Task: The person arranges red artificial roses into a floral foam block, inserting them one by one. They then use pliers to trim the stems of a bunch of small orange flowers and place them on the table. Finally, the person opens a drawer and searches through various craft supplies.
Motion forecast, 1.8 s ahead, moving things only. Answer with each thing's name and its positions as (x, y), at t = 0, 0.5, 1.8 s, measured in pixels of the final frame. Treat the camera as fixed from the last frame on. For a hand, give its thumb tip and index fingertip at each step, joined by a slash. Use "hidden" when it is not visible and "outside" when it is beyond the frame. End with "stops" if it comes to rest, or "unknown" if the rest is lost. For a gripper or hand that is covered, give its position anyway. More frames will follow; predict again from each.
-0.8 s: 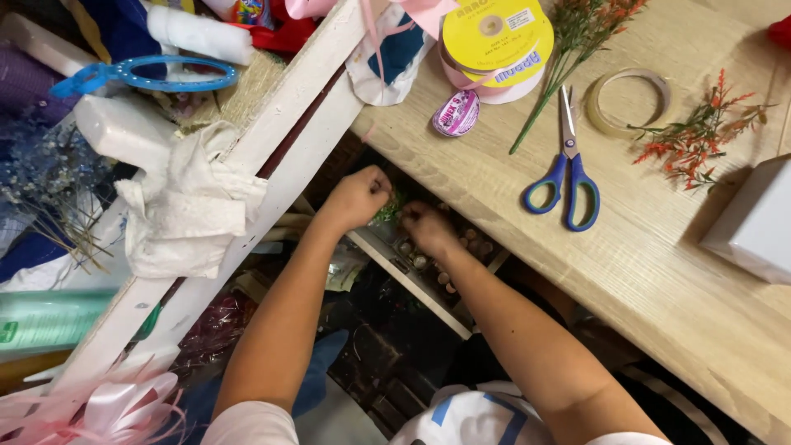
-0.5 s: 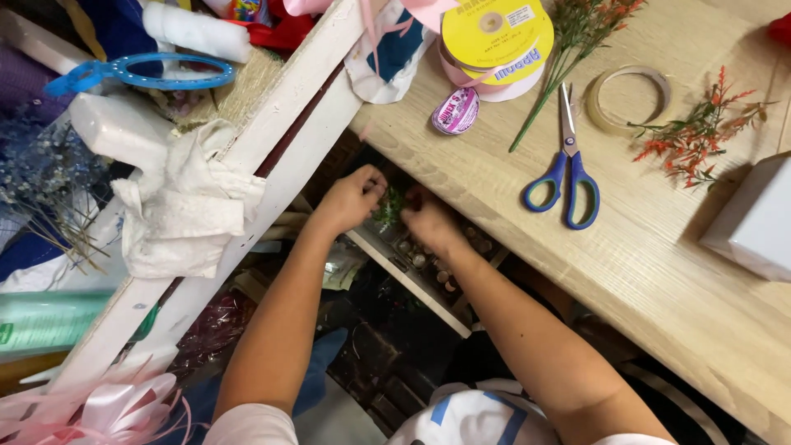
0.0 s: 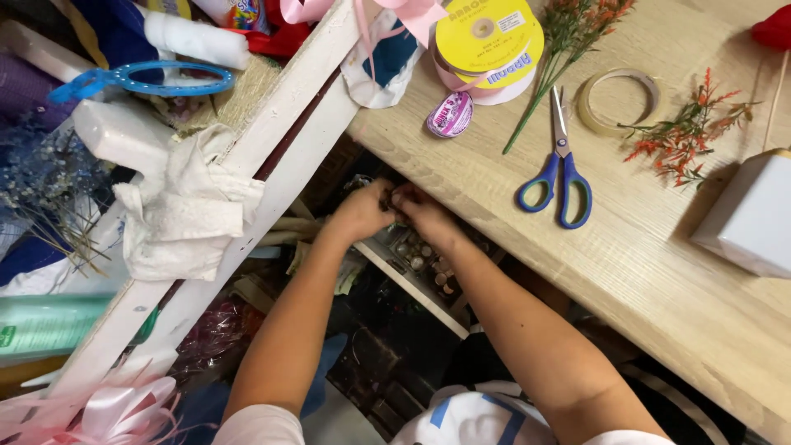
left hand: (397, 215)/(394, 190) (381, 214)/(379, 194) (422, 178)/(422, 156)
right hand: (391, 194)/(390, 190) (444, 191)/(431, 195) (785, 180)/outside

